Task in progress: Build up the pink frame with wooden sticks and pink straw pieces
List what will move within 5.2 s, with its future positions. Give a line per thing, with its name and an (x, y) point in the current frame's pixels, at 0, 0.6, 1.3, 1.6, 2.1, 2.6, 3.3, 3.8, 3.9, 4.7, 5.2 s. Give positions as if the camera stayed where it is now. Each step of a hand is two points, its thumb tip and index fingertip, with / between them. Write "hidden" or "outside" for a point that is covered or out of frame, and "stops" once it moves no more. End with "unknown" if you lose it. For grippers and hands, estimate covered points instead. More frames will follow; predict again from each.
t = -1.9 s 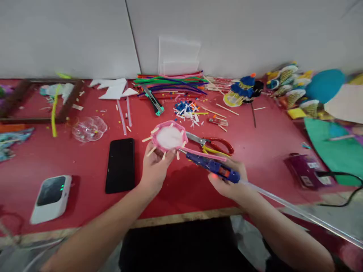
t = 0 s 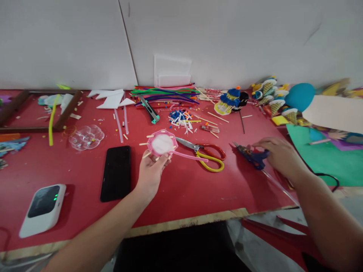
pink straw piece: (190, 157) (178, 154) (177, 157) (179, 158) (177, 162) (180, 165) (188, 172) (188, 174) (188, 173) (188, 171) (185, 173)
left hand: (170, 154)/(162, 151) (169, 153)/(159, 150) (170, 153)/(161, 151) (171, 154)/(162, 153) (172, 156)/(162, 156) (173, 156)/(163, 156) (176, 159)/(168, 158) (176, 159)/(167, 159) (175, 158)/(167, 158) (174, 156)/(165, 152) (175, 156)/(168, 154)

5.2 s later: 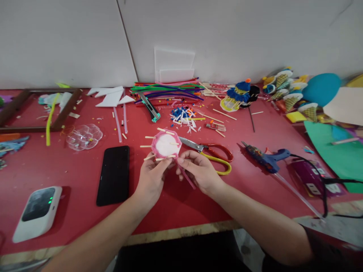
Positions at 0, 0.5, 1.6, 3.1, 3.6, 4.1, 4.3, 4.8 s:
pink frame with wooden sticks: (167, 145) (154, 139) (155, 142) (164, 143) (164, 143) (166, 146) stops
scissors with red and yellow handles: (201, 147) (202, 149) (215, 193) (207, 163) stops
pink straw piece: (187, 177) (181, 162) (185, 156) (199, 156) (201, 158) (208, 159) (208, 159) (191, 133)
left hand: (175, 158)/(168, 155) (162, 149)/(153, 148) (165, 150)/(146, 137) (166, 151)/(154, 139) (166, 153)/(153, 138) (172, 159)/(156, 143) stops
right hand: (178, 159)/(180, 163) (225, 163)/(219, 158) (213, 198)/(220, 193) (203, 168)/(212, 163) (205, 169)/(212, 165) (206, 168)/(212, 166) (206, 168)/(212, 166) (202, 172)/(213, 172)

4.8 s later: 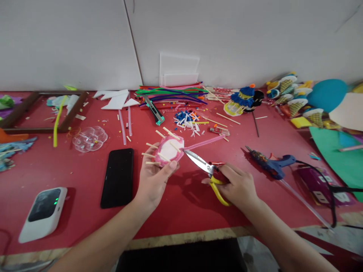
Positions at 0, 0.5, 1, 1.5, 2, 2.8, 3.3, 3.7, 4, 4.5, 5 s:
pink frame with wooden sticks: (170, 150) (168, 149) (166, 145) (178, 152) (171, 150) (177, 170) (175, 170) stops
scissors with red and yellow handles: (211, 170) (211, 172) (205, 173) (228, 154) stops
left hand: (176, 162)/(160, 146) (173, 159)/(156, 144) (174, 161)/(152, 136) (187, 174)/(166, 140) (182, 167)/(162, 144) (178, 198)/(160, 161) (179, 187)/(163, 151) (179, 187)/(161, 153) (179, 188)/(162, 155) stops
right hand: (206, 176)/(217, 177) (207, 177)/(219, 180) (216, 180)/(215, 175) (195, 174)/(188, 165) (194, 171)/(196, 145) (208, 176)/(203, 172) (187, 183)/(179, 182) (188, 182)/(180, 183) (189, 182)/(181, 184) (190, 183)/(182, 186) (189, 183)/(183, 188)

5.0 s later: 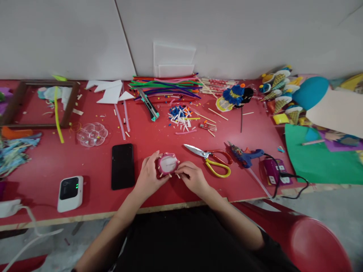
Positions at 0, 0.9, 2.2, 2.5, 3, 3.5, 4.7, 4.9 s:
pink frame with wooden sticks: (168, 164) (168, 163) (168, 164) (169, 164) (164, 158) (165, 162) stops
left hand: (171, 174)/(159, 152) (170, 174)/(160, 153) (170, 174)/(164, 153) (170, 175)/(163, 152) (172, 169)/(153, 151) (166, 177)/(156, 165) (163, 173)/(161, 168) (163, 173)/(161, 167)
right hand: (179, 172)/(174, 176) (179, 163)/(177, 164) (172, 154)/(174, 159) (173, 153)/(173, 155) (187, 164)/(184, 165) (173, 176)/(168, 174) (172, 172)/(167, 171) (172, 172)/(168, 171)

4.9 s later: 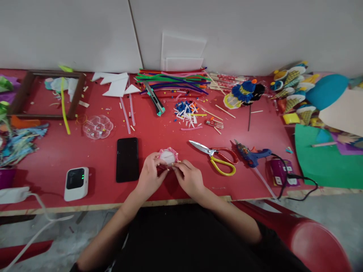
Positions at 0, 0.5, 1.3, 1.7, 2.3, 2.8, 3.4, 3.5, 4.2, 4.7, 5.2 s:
left hand: (167, 168)/(165, 162) (166, 168)/(165, 164) (166, 168)/(165, 163) (167, 168)/(165, 161) (166, 168)/(164, 164) (167, 171)/(164, 166) (156, 152)/(160, 149) (159, 152)/(164, 149) (162, 153)/(162, 155) stops
right hand: (175, 168)/(171, 166) (175, 167)/(171, 166) (176, 168)/(171, 167) (175, 167)/(170, 166) (175, 168)/(170, 167) (188, 171)/(186, 174) (188, 145)/(183, 145) (181, 145)/(176, 145) (172, 151)/(168, 152) stops

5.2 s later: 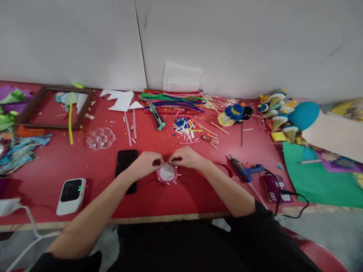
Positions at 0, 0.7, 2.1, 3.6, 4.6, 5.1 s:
pink frame with wooden sticks: (167, 173) (165, 163) (162, 158) (164, 172) (167, 165) (161, 166)
left hand: (161, 166)/(162, 167) (149, 147)/(158, 145) (165, 187)/(151, 142) (171, 190)/(169, 172) (173, 181)/(165, 156) (166, 179)/(159, 159)
right hand: (171, 164)/(168, 166) (175, 158)/(174, 158) (178, 161)/(175, 156) (181, 178)/(177, 177) (177, 176)/(173, 174) (187, 181)/(180, 175)

